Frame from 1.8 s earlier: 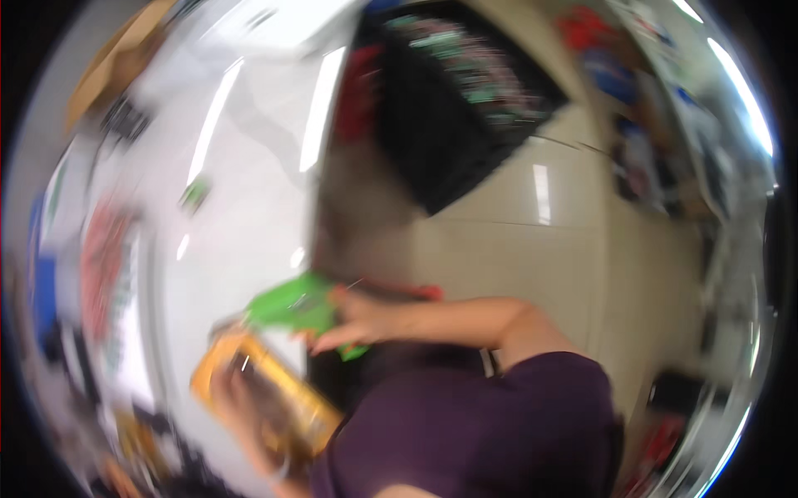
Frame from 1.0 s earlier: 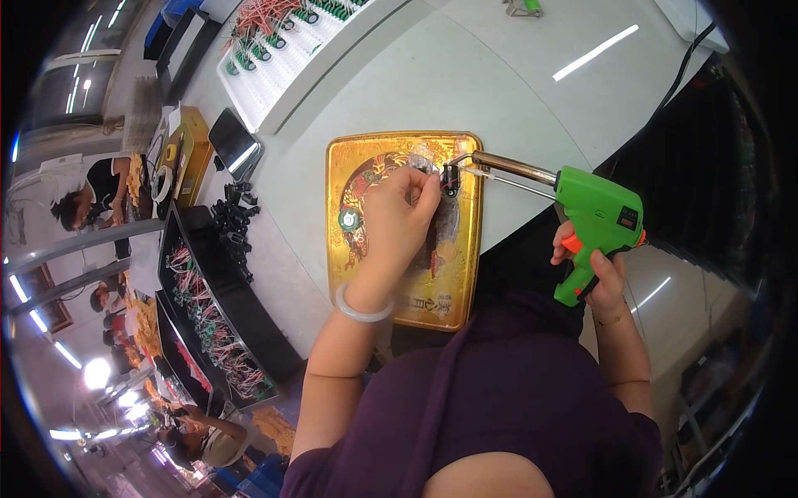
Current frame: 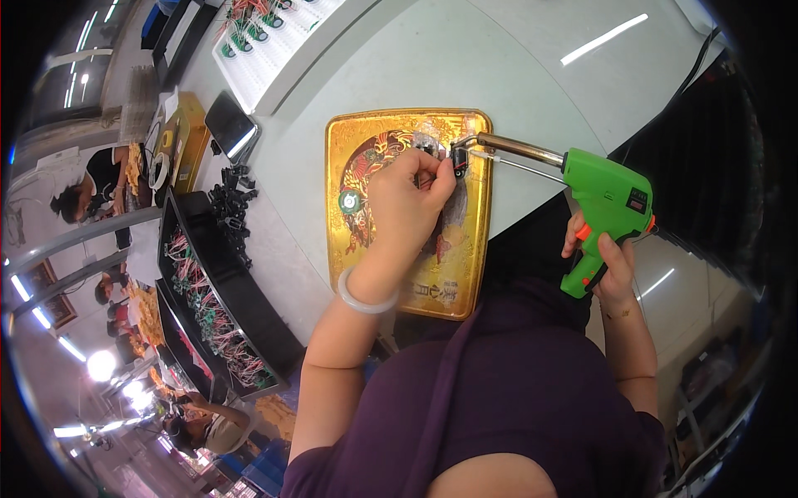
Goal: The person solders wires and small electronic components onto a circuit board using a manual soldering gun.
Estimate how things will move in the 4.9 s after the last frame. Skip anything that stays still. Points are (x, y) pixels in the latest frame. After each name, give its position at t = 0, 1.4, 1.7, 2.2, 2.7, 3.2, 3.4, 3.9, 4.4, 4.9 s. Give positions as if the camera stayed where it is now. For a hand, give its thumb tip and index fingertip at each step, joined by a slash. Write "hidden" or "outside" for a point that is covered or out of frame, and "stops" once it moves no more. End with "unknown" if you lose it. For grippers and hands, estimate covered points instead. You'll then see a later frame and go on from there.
green soldering gun: (607, 195) (611, 202) (608, 198) (606, 200) (627, 195) (625, 192) (625, 192) (626, 194) (624, 194) (615, 189)
right hand: (603, 238)/(577, 223) (613, 248)/(579, 227) (610, 245)/(577, 225) (608, 244)/(577, 228) (634, 241)/(588, 211) (634, 234)/(590, 202) (633, 233)/(590, 202) (635, 236)/(589, 207) (635, 239)/(588, 199) (633, 229)/(590, 204)

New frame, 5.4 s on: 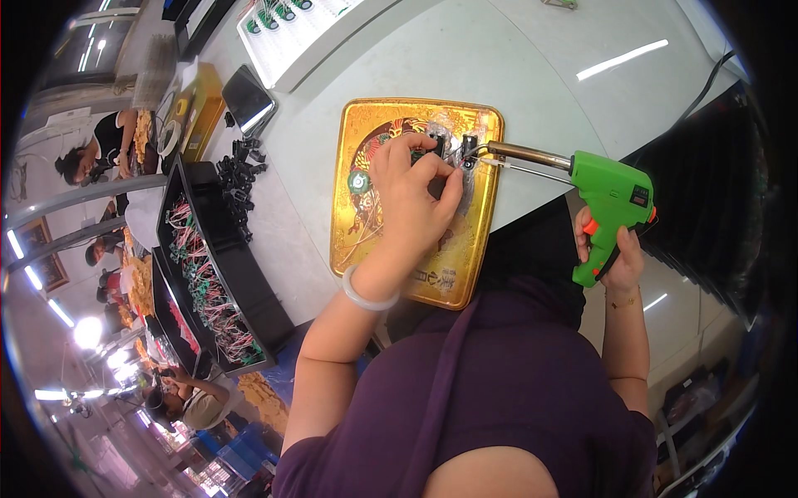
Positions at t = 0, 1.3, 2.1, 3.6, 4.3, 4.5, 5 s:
green soldering gun: (611, 190) (610, 200) (625, 192) (546, 88) (558, 86) (550, 88) (552, 97)
small green circuit board with red and white wires: (359, 182) (360, 181) (358, 179) (377, 239) hidden hidden hidden
small black socket: (469, 149) (469, 149) (469, 149) (416, 241) hidden hidden hidden
left hand: (455, 177)/(446, 180) (458, 177)/(447, 183) (456, 175)/(445, 182) (387, 240)/(373, 237) (168, 246)/(172, 242) (155, 234)/(153, 237) (262, 10)/(262, 7)
right hand: (627, 227)/(586, 217) (618, 238)/(586, 222) (643, 228)/(594, 198) (575, 116)/(528, 105) (578, 117)/(530, 106) (573, 120)/(529, 110) (569, 132)/(530, 114)

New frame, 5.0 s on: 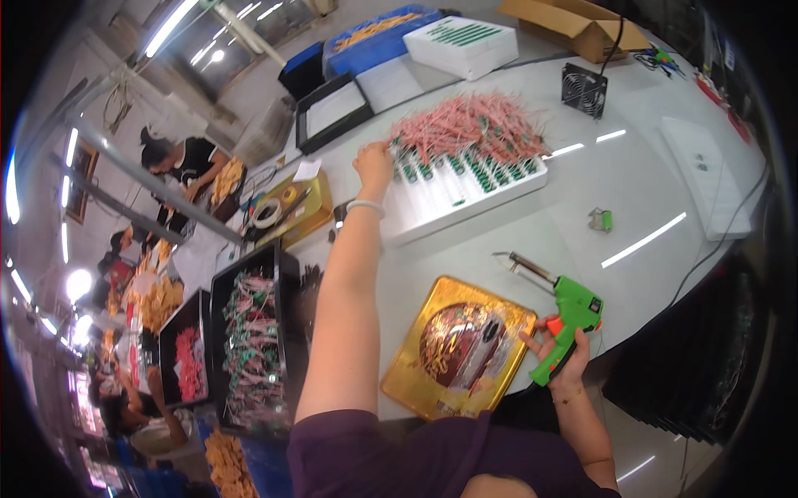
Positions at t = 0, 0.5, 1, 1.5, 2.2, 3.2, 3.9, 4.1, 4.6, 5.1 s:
green soldering gun: (575, 305) (575, 307) (576, 305) (581, 311) (558, 366) (569, 329) (567, 330) (568, 330) (579, 334) (601, 365)
gold rectangular tin lid: (459, 350) (459, 350) (459, 350) (459, 350) (459, 350) (466, 361) stops
small green circuit board with red and white wires: hidden (366, 140) (263, 128) (380, 368) (476, 418) (444, 315) (417, 355) stops
left hand: (389, 154)/(390, 151) (366, 145)/(358, 143) (256, 133)/(257, 130) (382, 370)/(376, 370) (484, 426)/(483, 407) (448, 322)/(456, 315) (485, 339)/(489, 329) (485, 339)/(489, 330) (457, 325)/(457, 323) (474, 326)/(470, 330)
right hand: (580, 330)/(558, 316) (577, 333)/(556, 317) (578, 331)/(554, 318) (578, 338)/(551, 321) (509, 409)/(521, 370) (549, 360)/(541, 334) (549, 364)/(540, 336) (550, 364)/(541, 334) (559, 368)/(549, 340) (576, 397)/(572, 368)

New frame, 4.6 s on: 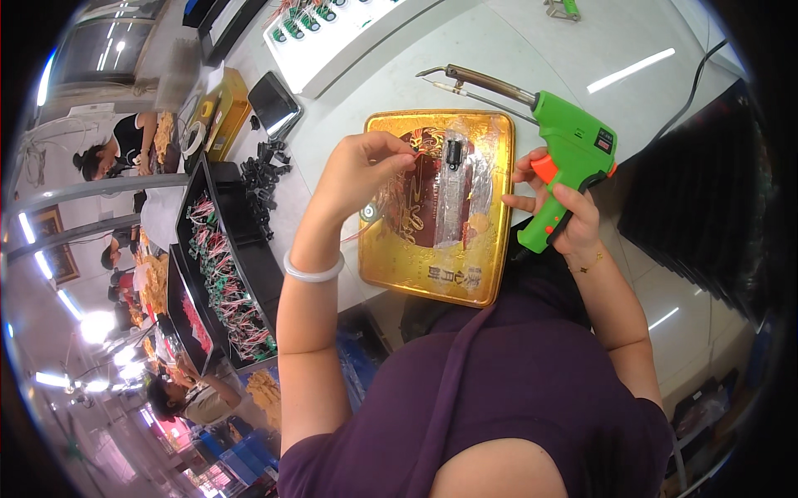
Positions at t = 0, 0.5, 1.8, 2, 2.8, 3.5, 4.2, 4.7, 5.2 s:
green soldering gun: (575, 139) (617, 184) (607, 189) (603, 193) (590, 191) (588, 191) (603, 194) (609, 191) (608, 185)
left hand: (404, 158)/(405, 156) (426, 153)/(424, 160) (444, 158)/(438, 162) (444, 157)/(438, 162) (443, 158)/(439, 163) (443, 158)/(439, 164) (442, 158)/(438, 163) (443, 157)/(438, 162) (439, 171)/(436, 168)
right hand: (558, 189)/(534, 152) (592, 232)/(578, 190) (598, 230)/(572, 195) (604, 229)/(571, 198) (589, 226)/(561, 218) (586, 224)/(559, 219) (611, 231)/(568, 203) (617, 231)/(570, 201) (618, 226)/(573, 192)

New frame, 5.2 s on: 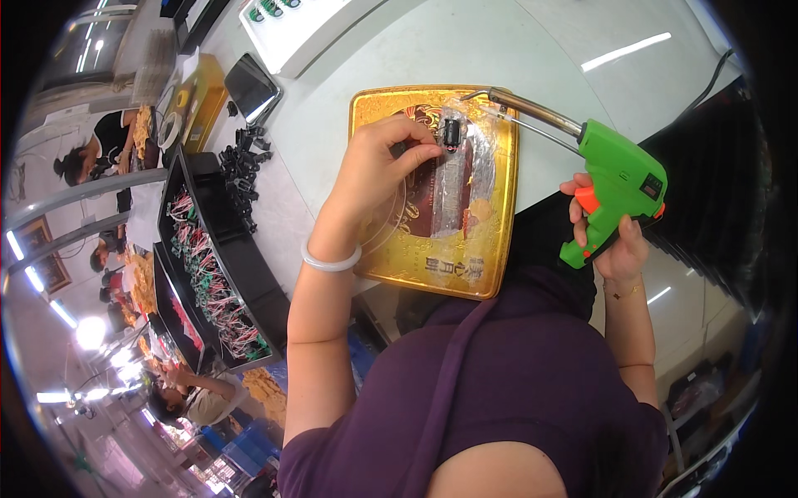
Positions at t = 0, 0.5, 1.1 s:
green soldering gun: (621, 172) (610, 171) (602, 160)
right hand: (631, 216)/(582, 177) (630, 209)/(581, 180) (627, 195)/(578, 178)

